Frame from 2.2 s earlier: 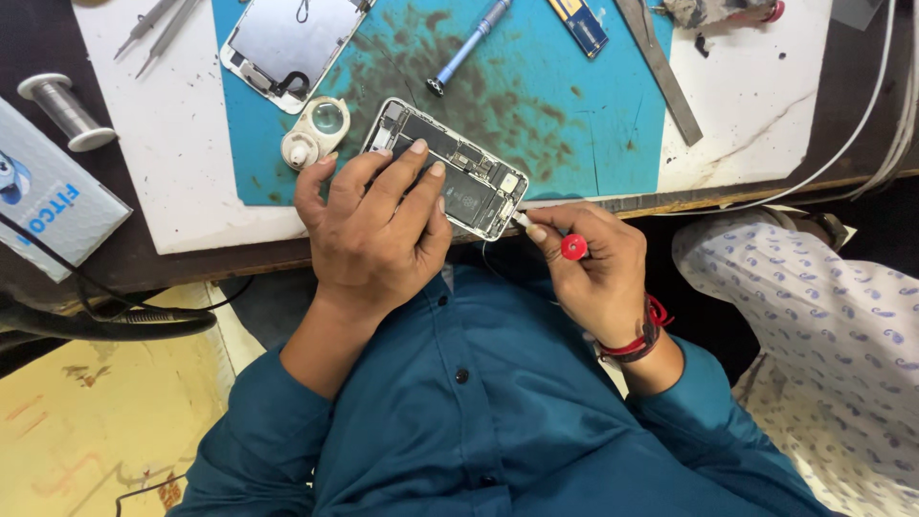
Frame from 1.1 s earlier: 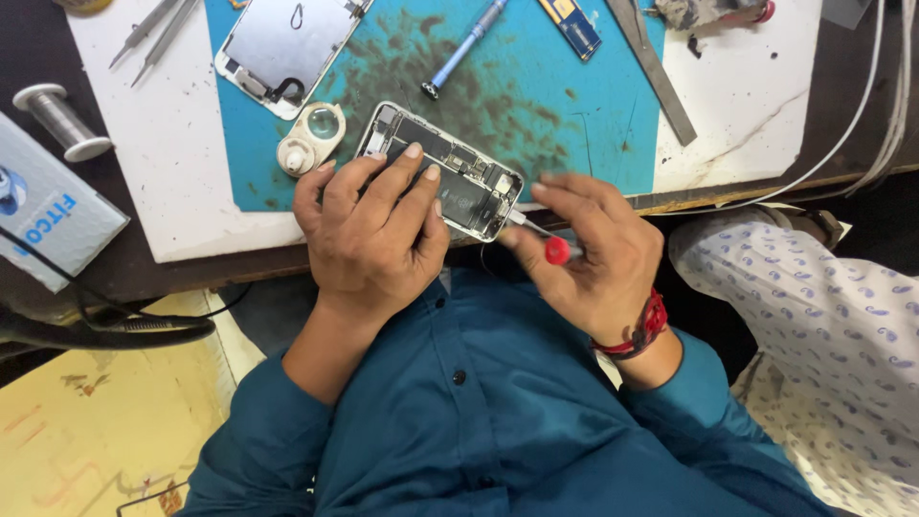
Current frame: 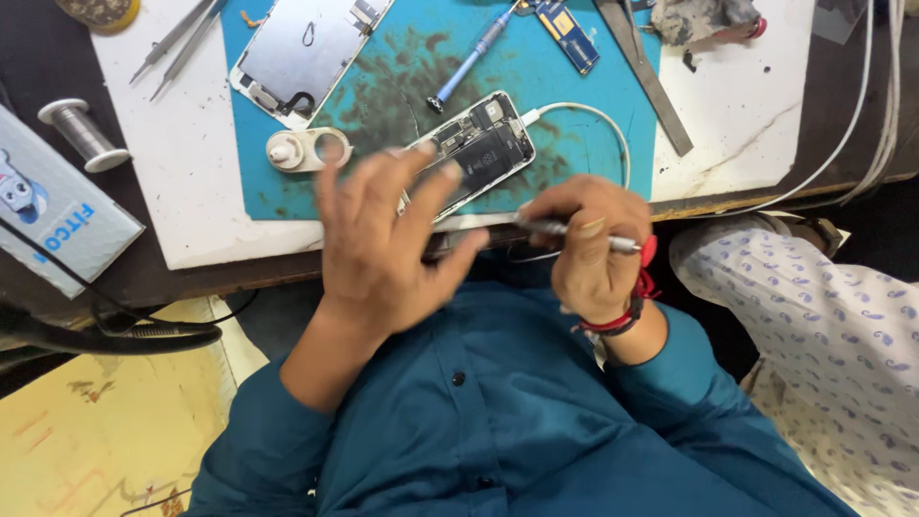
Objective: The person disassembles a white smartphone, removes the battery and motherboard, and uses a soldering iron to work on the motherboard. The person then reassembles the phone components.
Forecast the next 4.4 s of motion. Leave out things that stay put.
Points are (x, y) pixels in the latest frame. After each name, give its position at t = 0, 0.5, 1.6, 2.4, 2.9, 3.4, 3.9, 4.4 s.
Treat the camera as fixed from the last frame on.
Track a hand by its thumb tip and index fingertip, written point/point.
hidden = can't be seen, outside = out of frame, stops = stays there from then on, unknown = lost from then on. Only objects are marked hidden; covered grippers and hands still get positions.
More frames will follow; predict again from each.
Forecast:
silver screwdriver with red cap: (572, 231) (548, 250) (514, 201) (514, 197) (511, 196) stops
left hand: (479, 233)/(446, 173) (478, 282)/(461, 282) (454, 213)/(429, 165) (455, 212)/(430, 164) (452, 212)/(437, 143) (455, 202)/(442, 141) (451, 203)/(440, 139) (454, 206)/(435, 147)
right hand: (593, 215)/(537, 213) (599, 215)/(524, 244) (470, 176)/(486, 167) stops

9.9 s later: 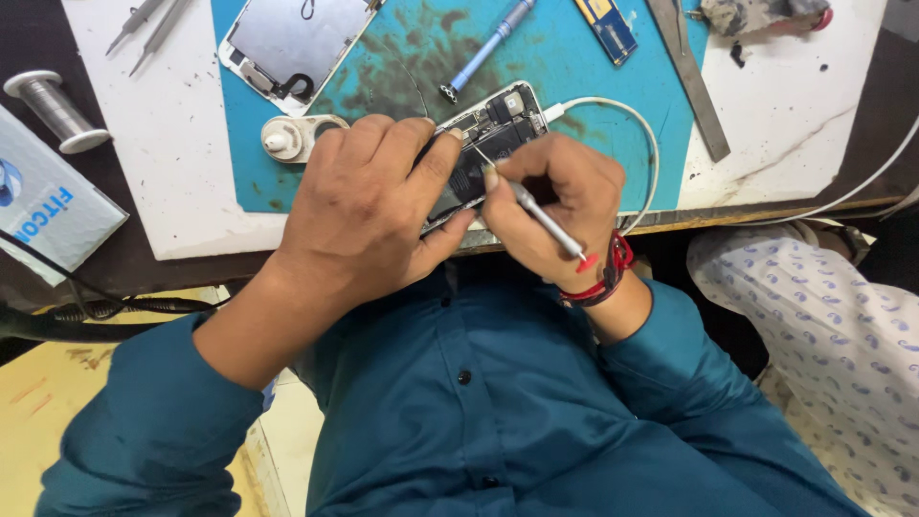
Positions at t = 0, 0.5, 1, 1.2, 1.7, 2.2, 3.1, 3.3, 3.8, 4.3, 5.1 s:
silver screwdriver with red cap: (533, 207) (541, 239) (601, 235) (618, 174) (603, 158) (626, 139) (599, 159) (645, 169) (631, 191) (518, 143) (544, 136)
white charging cable: (650, 135) (650, 135) (650, 135) (589, 259) (611, 257) (622, 242) (601, 255) (605, 263) (643, 209) (688, 147) (688, 147)
left hand: (460, 215)/(451, 132) (468, 201)/(436, 102) (460, 206)/(438, 121) (461, 205)/(446, 125) (463, 203)/(448, 121) (461, 204)/(442, 121) (463, 200)/(442, 114) (463, 203)/(444, 114) (466, 203)/(444, 115) (465, 203)/(439, 111) (467, 202)/(438, 111)
right hand: (492, 175)/(511, 172) (501, 201)/(520, 199) (559, 173)/(559, 152) (584, 137)/(591, 110) (565, 133)/(568, 111) (566, 135)/(572, 110) (580, 136)/(588, 107) (613, 121)/(623, 95) (584, 106)/(581, 52) (500, 158)/(489, 118) (500, 147)/(510, 115)

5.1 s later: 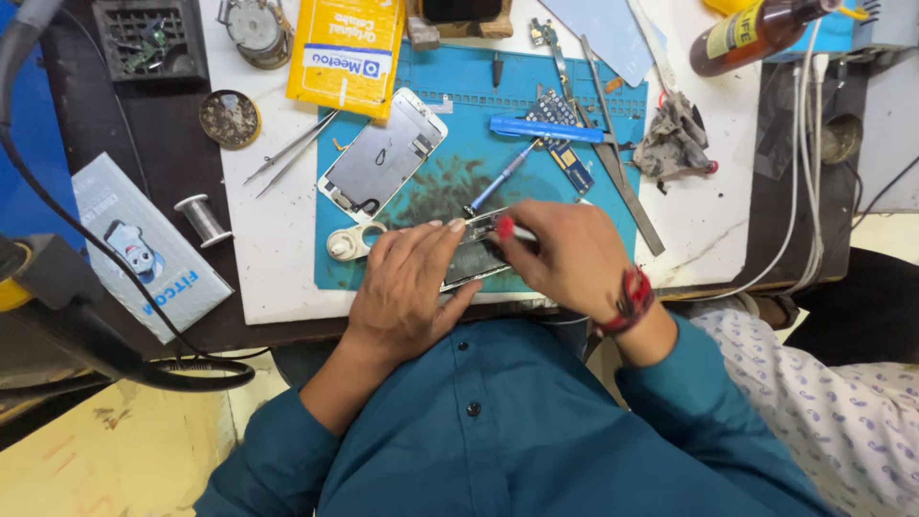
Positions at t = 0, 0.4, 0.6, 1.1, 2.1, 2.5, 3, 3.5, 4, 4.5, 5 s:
silver screwdriver with red cap: (527, 234) (511, 287) (498, 286) (512, 285) (504, 284) (519, 310) (516, 312) (525, 313) (513, 215) (562, 217) (598, 237)
white magnifying loupe: (356, 241) (356, 241) (356, 241) (356, 241) (356, 241) (360, 239) (306, 230) (307, 232) stops
white phone screen assembly: (382, 155) (382, 155) (382, 155) (382, 155) (382, 155) (382, 155) (382, 155) (380, 151) (367, 154) (465, 221) (467, 188)
light blue precision screwdriver: (503, 177) (503, 177) (503, 177) (503, 177) (503, 177) (503, 177) (503, 177) (503, 177) (491, 161) (482, 100) (482, 100)
left hand: (475, 280)/(457, 220) (473, 281)/(459, 222) (467, 284)/(457, 221) (472, 278)/(456, 220) (470, 292)/(456, 228) (378, 255)/(335, 210) (338, 232)/(300, 198) (400, 183)/(345, 137) (363, 155)/(352, 149) (457, 223)/(457, 209) (436, 207)/(435, 194)
right hand: (497, 242)/(503, 221) (501, 289)/(493, 229) (496, 290)/(489, 226) (509, 286)/(495, 230) (494, 288)/(485, 244) (513, 303)/(490, 266) (508, 307)/(486, 271) (510, 309)/(497, 277) (513, 217)/(501, 206) (526, 212)/(517, 202) (564, 215)/(564, 200)

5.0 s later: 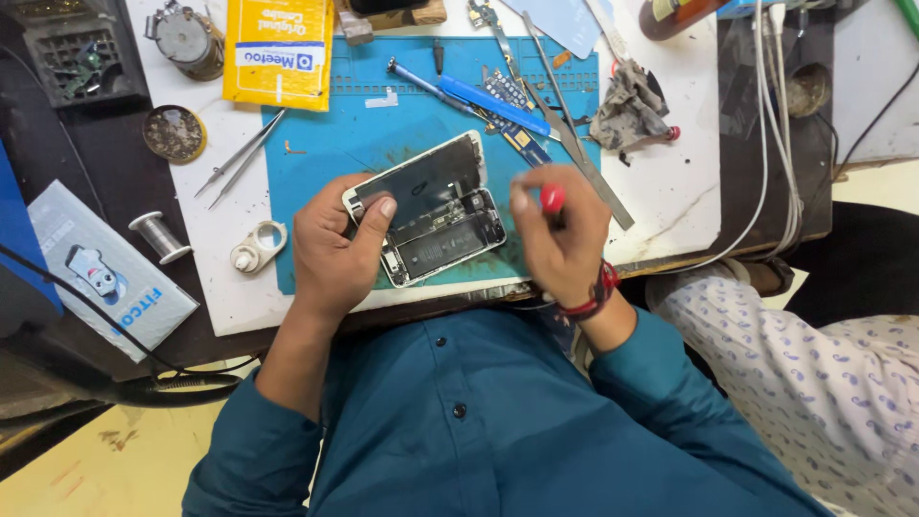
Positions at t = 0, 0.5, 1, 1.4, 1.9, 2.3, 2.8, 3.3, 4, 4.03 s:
silver screwdriver with red cap: (554, 215) (492, 269) (488, 261) (487, 269) (482, 262) (481, 262) (488, 274) (485, 273) (481, 267) (481, 266)
right hand: (517, 196)/(516, 181) (497, 265)/(464, 234) (490, 257)/(464, 225) (487, 261)/(464, 236) (484, 258)/(460, 227) (483, 257)/(460, 227) (484, 268)/(462, 234) (483, 267)/(460, 236) (476, 263)/(458, 234) (476, 263)/(458, 234)

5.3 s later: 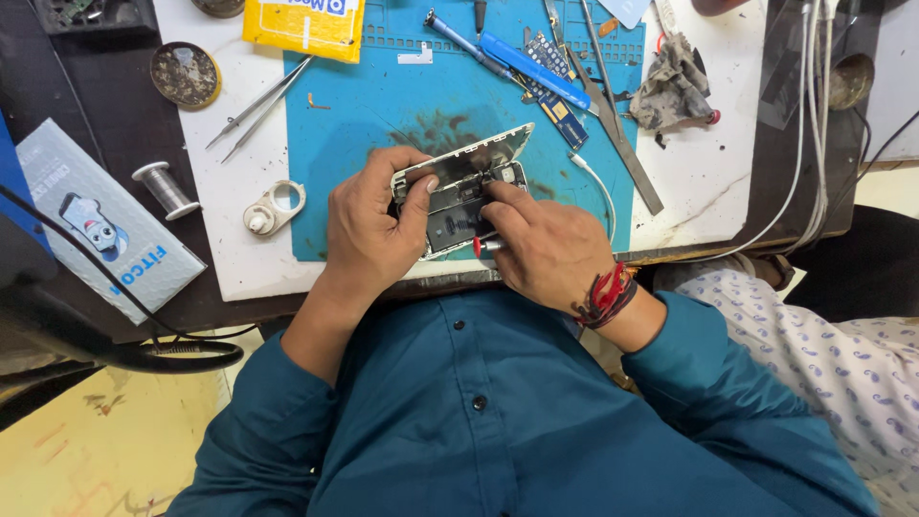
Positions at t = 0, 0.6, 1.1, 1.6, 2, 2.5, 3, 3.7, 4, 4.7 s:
silver screwdriver with red cap: (500, 246) (497, 248) (513, 246) (507, 246) (501, 247) (490, 245) (497, 255) (514, 256) (510, 259) (476, 257)
right hand: (503, 249)/(489, 209) (503, 251)/(491, 209) (514, 248)/(499, 217) (510, 244)/(495, 211) (509, 250)/(493, 210) (497, 247)/(487, 211) (509, 251)/(500, 226) (513, 251)/(496, 222) (510, 254)/(495, 225) (492, 254)/(493, 239)

